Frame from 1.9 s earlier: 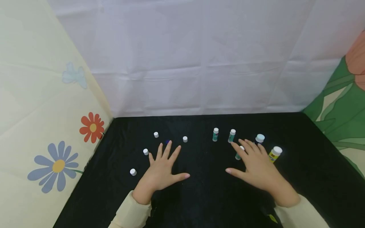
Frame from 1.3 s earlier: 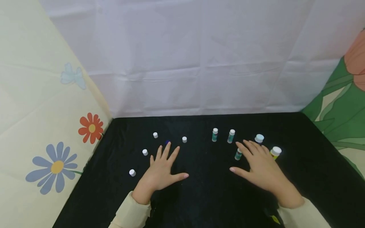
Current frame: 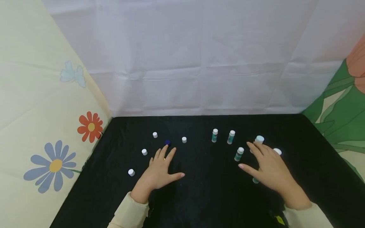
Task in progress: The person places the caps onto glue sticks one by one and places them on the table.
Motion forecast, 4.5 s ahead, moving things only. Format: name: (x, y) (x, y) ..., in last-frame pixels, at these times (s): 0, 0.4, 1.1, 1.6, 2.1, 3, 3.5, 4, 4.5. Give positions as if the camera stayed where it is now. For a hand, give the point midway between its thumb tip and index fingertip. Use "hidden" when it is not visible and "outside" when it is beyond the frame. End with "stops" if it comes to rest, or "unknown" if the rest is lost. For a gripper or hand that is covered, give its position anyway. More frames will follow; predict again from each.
right hand: (252, 154) (254, 154) (257, 154) (260, 153) (265, 153) (269, 152) (270, 152) (272, 152) (276, 152)

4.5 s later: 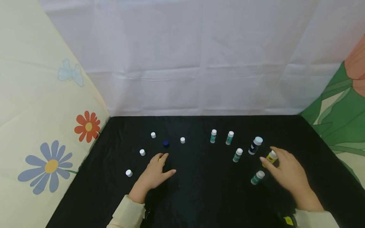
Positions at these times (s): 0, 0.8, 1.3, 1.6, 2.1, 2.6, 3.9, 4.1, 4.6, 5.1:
right hand: (275, 153) (277, 153) (281, 154) (283, 155) (285, 156) (286, 158) (285, 158) stops

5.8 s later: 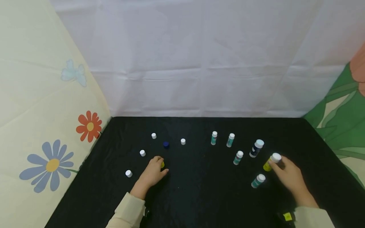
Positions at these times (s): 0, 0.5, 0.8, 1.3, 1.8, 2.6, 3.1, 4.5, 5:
yellow glue stick cap: (162, 165) (162, 165) (162, 165) (162, 165) (162, 166) (163, 163) (163, 163) (168, 160) (169, 159)
right hand: (280, 159) (282, 159) (280, 159) (279, 160) (281, 160) (283, 160) (282, 158) (277, 158) (272, 157)

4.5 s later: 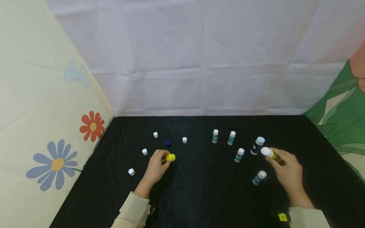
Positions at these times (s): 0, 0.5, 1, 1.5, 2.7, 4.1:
yellow glue stick cap: (171, 158) (171, 157) (173, 157) (174, 157) (176, 157) (181, 160)
yellow glue stick: (273, 156) (269, 156) (266, 156) (263, 156) (251, 158) (243, 160)
left hand: (177, 159) (178, 158) (179, 158) (180, 158) (182, 159) (187, 160)
right hand: (277, 155) (273, 154) (271, 155) (268, 157) (258, 158) (249, 160)

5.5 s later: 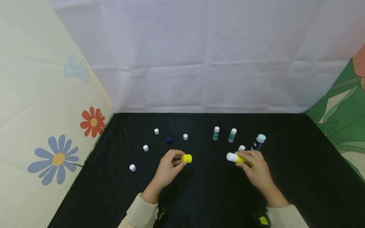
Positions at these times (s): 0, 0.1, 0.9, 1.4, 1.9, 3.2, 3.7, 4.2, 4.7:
yellow glue stick cap: (187, 159) (187, 159) (191, 161) (194, 163) (195, 165) (198, 166) (199, 167) (200, 167) (202, 169)
yellow glue stick: (240, 160) (239, 160) (236, 162) (232, 163) (232, 163) (229, 166) (227, 167) stops
right hand: (245, 159) (244, 160) (241, 161) (238, 162) (237, 163) (234, 166) (232, 167) stops

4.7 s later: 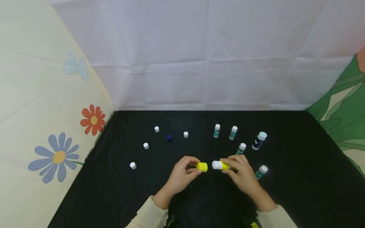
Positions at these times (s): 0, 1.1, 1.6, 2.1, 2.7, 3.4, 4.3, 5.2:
yellow glue stick: (225, 166) (221, 167) (219, 168) (218, 168) (217, 169) (214, 169) stops
right hand: (230, 166) (226, 168) (224, 169) (223, 169) (222, 170) (219, 170) (217, 170) (216, 169)

